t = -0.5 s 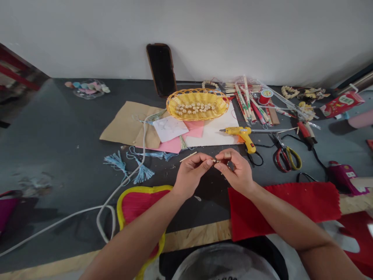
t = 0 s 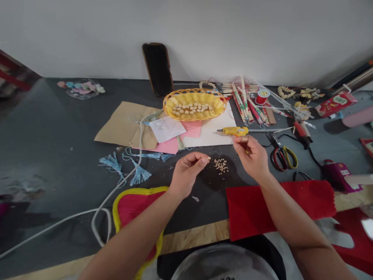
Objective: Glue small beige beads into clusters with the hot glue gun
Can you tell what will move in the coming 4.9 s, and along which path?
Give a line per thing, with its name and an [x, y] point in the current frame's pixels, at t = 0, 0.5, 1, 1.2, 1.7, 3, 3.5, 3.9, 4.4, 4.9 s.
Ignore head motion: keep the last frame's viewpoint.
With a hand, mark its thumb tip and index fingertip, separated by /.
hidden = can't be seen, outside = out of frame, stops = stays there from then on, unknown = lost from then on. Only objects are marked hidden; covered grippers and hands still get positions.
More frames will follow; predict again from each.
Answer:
yellow hot glue gun: [237, 132] [237, 132] [237, 132] [237, 132] [237, 132] [238, 133] [254, 138] [248, 158] [232, 159] [231, 160]
small beige bead cluster: [209, 158] [206, 155] [205, 155] [205, 155] [206, 155] [204, 153] [201, 152] [196, 148] stops
left hand: [208, 159]/[207, 161] [206, 156]/[204, 158] [205, 155]/[204, 157] [205, 155]/[204, 157] [206, 156]/[205, 157] [204, 154]/[202, 157] [201, 152]/[200, 155] [196, 149]/[195, 152] stops
right hand: [235, 146]/[233, 143] [226, 157]/[223, 158] [230, 160]/[227, 163] [228, 159]/[225, 161] [224, 159]/[223, 160] [240, 145]/[246, 139] [247, 155]/[243, 147] [236, 164]/[241, 162] [231, 173]/[224, 170] [229, 171]/[226, 172]

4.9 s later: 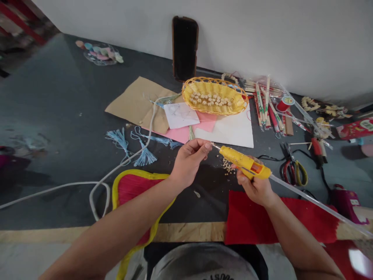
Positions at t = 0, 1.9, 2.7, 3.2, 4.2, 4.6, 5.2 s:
yellow hot glue gun: [245, 164] [247, 164] [246, 165] [248, 164] [251, 134] stops
small beige bead cluster: [211, 144] [212, 144] [213, 144] [213, 144] [214, 145] [215, 145] [218, 148]
right hand: [239, 174]/[234, 175] [239, 175]/[234, 169] [238, 175]/[234, 172] [240, 175]/[237, 179] [257, 134]/[253, 141] [239, 153]/[234, 152] [229, 154]/[228, 156]

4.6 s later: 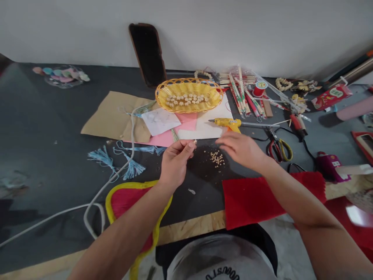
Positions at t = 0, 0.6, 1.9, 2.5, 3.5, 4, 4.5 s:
small beige bead cluster: [195, 142] [198, 144] [191, 141] [206, 152] [208, 154] stops
left hand: [195, 143]/[194, 145] [198, 147]/[197, 147] [190, 143]/[191, 144] [205, 154]/[206, 155] stops
right hand: [222, 144]/[218, 144] [210, 147]/[209, 149] [203, 158]/[204, 159] [212, 155]/[212, 157] stops

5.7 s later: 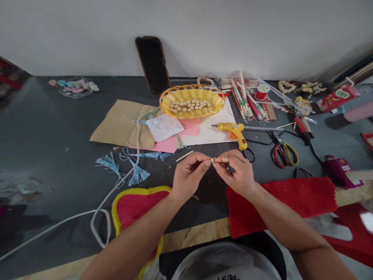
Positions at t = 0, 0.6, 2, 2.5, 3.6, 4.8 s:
left hand: [211, 162]/[211, 162] [212, 162]/[212, 164] [214, 164]/[213, 169] stops

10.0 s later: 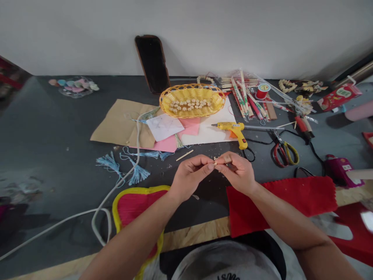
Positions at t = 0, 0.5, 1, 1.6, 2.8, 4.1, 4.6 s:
yellow hot glue gun: [233, 129] [233, 129] [233, 129] [233, 129] [236, 128] [236, 149] [234, 151]
small beige bead cluster: [215, 163] [216, 165] [216, 162] [201, 152] [205, 157] [201, 151] [201, 151]
left hand: [215, 165]/[214, 166] [216, 166]/[215, 168] [216, 166]/[215, 167] [200, 153]/[199, 154] [206, 156]/[206, 159] [199, 151]/[202, 155] [199, 151]/[202, 154]
right hand: [216, 166]/[215, 165] [218, 166]/[215, 165] [222, 161]/[220, 162] [229, 171]/[229, 175] [242, 139]/[245, 131] [239, 160]/[231, 164] [237, 162]/[231, 166]

